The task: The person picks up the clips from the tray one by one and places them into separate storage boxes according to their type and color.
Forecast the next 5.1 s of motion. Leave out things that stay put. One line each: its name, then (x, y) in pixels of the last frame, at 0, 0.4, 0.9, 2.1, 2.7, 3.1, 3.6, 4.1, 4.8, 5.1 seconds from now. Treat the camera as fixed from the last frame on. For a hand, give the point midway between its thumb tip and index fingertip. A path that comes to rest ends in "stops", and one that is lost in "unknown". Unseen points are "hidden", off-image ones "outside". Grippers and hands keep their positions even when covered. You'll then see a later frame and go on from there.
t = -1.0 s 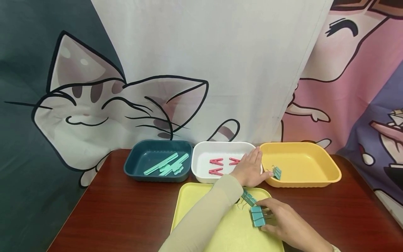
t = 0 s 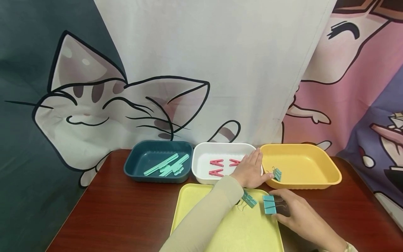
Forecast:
large teal binder clip: (269, 205) (276, 195) (284, 186) (290, 166) (289, 169) (288, 171) stops
right hand: (271, 206) (278, 197) (286, 188) (293, 167) (290, 170) (290, 174) (290, 175) (289, 174) (289, 171) (288, 169)

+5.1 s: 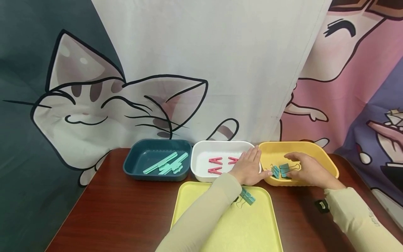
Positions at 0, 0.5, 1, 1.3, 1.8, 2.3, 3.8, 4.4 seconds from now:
large teal binder clip: (247, 197) (247, 197) (247, 197) (247, 197) (247, 197) (247, 197) (256, 203) (261, 202)
right hand: (286, 167) (283, 169) (276, 182) (269, 192) (258, 201) (250, 203) (256, 206) (259, 203)

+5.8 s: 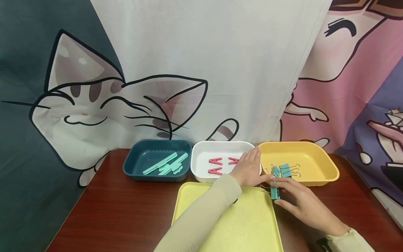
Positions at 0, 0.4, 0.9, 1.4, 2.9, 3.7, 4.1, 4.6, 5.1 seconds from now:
large teal binder clip: (275, 191) (279, 188) (285, 181) (294, 174) (308, 164) (308, 164) (308, 165) (305, 167) (304, 169)
right hand: (274, 194) (277, 193) (284, 187) (295, 177) (309, 167) (309, 166) (306, 167) (305, 169) (304, 171)

